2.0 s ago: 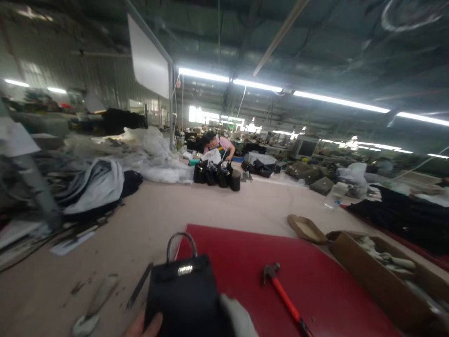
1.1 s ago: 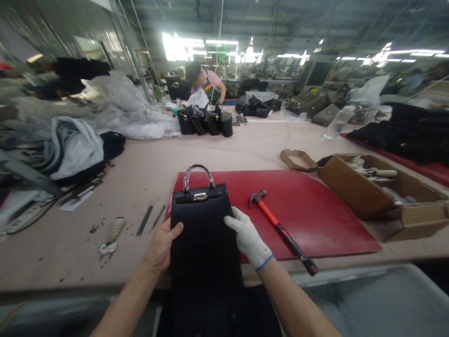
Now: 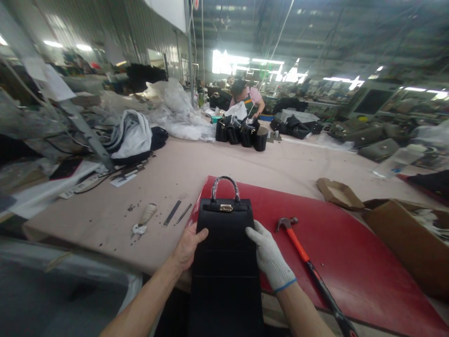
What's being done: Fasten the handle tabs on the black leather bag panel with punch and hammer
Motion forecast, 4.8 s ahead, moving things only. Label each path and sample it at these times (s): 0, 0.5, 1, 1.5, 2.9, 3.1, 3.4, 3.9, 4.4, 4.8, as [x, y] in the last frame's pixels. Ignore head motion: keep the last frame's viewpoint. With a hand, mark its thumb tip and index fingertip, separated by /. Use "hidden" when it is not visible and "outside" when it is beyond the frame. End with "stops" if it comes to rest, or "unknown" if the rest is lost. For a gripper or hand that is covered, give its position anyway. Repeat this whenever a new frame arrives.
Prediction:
black leather bag panel with handles: [226, 267] [224, 246] [246, 207] [237, 223] [233, 222] [232, 221] [232, 219] [236, 222] [203, 210] [189, 218]
left hand: [213, 228]/[215, 219] [225, 199]/[224, 196] unknown
right hand: [246, 229]/[242, 220] [262, 211]/[256, 198] [271, 263]/[259, 251] [230, 298]/[215, 291] [214, 263]/[219, 245] [215, 261]/[218, 243] [224, 255]/[218, 253] [227, 264]/[217, 257] [205, 280]/[204, 254] [213, 281]/[213, 276]

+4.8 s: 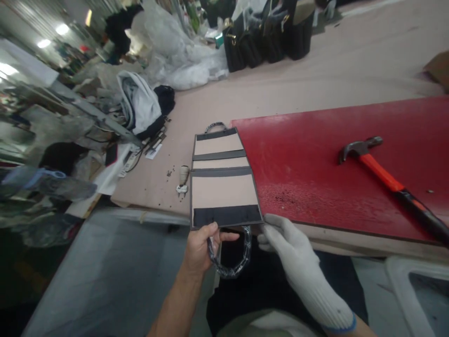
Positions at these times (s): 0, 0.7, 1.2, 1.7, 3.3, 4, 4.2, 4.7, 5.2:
black leather bag panel with handles: [222, 171] [211, 168] [256, 165] [245, 159] [187, 173] [178, 180] [165, 183] [172, 183] [173, 185]
left hand: [219, 223]/[221, 223] [209, 214]/[214, 215] [257, 218]/[260, 194] [221, 194]/[215, 185] [159, 212]/[168, 216] [152, 219]/[160, 222] [149, 220]/[157, 224] [138, 225]/[146, 227] [138, 224]/[144, 228]
right hand: [264, 225]/[263, 219] [243, 217]/[242, 216] [266, 213]/[262, 197] [262, 209]/[258, 187] [178, 203]/[184, 210] [175, 208]/[176, 217] unknown

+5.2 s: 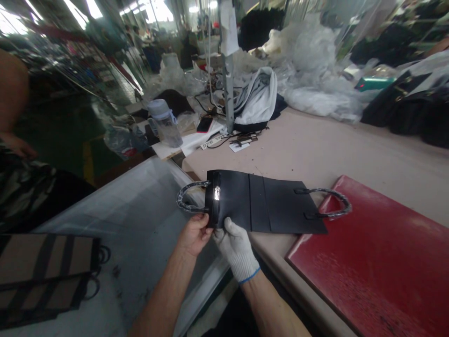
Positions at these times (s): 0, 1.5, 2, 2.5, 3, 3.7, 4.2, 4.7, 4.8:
black leather bag panel with handles: [261, 203] [262, 203] [259, 202] [256, 202] [255, 204] [262, 199] [265, 206] [273, 204] [273, 205]
right hand: [223, 217]/[222, 216] [215, 227]/[202, 215] [267, 250]/[258, 234] [248, 257]/[242, 259] [241, 172]/[236, 169] [238, 213]/[230, 212] [204, 238]/[192, 232] [241, 234]/[227, 222] [233, 234]/[217, 224]

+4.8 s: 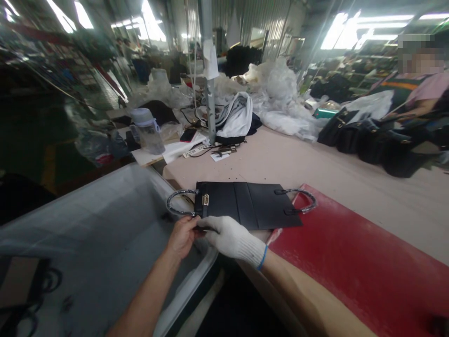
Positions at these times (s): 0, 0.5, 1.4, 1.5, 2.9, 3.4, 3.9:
black leather bag panel with handles: [245, 205] [244, 205] [242, 205] [242, 208] [239, 195] [287, 232] [360, 290]
left hand: [203, 215]/[202, 217] [202, 220]/[203, 219] [205, 218]/[204, 220] [205, 218]/[203, 220] [201, 200]/[216, 204] unknown
right hand: [207, 233]/[193, 224] [241, 233]/[231, 229] [248, 192]/[249, 193] [233, 195]/[231, 195] unknown

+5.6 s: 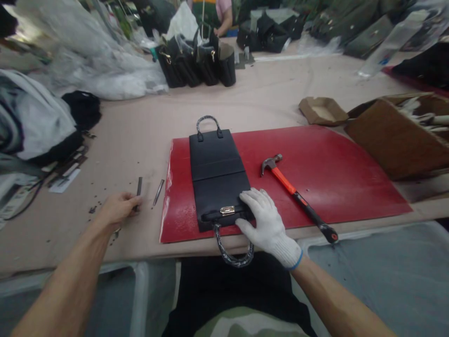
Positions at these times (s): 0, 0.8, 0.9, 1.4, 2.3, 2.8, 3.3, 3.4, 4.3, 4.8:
black leather bag panel with handles: [218, 177] [218, 177] [218, 177] [218, 177] [219, 187] [220, 188] [218, 182] [216, 178] [190, 174] [190, 172]
punch wrapped in white tape: [105, 219] [105, 219] [105, 219] [104, 206] [154, 212] [220, 215] [221, 205] [215, 199] [169, 192] [178, 189]
flat dark metal strip tool: [144, 194] [131, 201] [138, 199] [146, 197] stops
right hand: [240, 217]/[240, 196] [240, 216]/[241, 198] [240, 216]/[241, 199] [241, 211]/[241, 196] [241, 260]/[243, 249] [253, 238]/[246, 243] [243, 224]/[238, 219] [237, 224]/[233, 219] [209, 212]/[207, 210] [210, 213]/[207, 210]

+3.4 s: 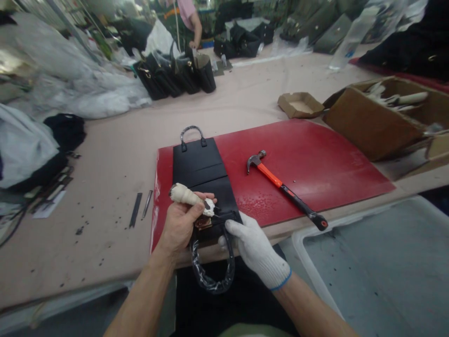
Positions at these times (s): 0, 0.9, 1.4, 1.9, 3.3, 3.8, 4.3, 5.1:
black leather bag panel with handles: [201, 180] [177, 180] [177, 177] [178, 180] stops
claw hammer with orange and black handle: [282, 186] [282, 186] [282, 186] [282, 186] [282, 186] [282, 186] [282, 186] [281, 199]
punch wrapped in white tape: [192, 198] [151, 195] [159, 193] [163, 194] [172, 190] [182, 190] [187, 200] [191, 202]
left hand: [207, 200]/[207, 197] [174, 195]/[181, 193] [182, 195]/[188, 192] [183, 197]/[190, 197] [192, 198]/[195, 196] [196, 199]/[199, 196] [198, 205]/[201, 199] [201, 205]/[204, 201]
right hand: [224, 222]/[221, 218] [194, 214]/[195, 213] [195, 214]/[194, 212] [197, 225]/[200, 228] [195, 223]/[198, 228] [199, 220]/[200, 221] [233, 216]/[232, 206] [265, 184]/[266, 190]

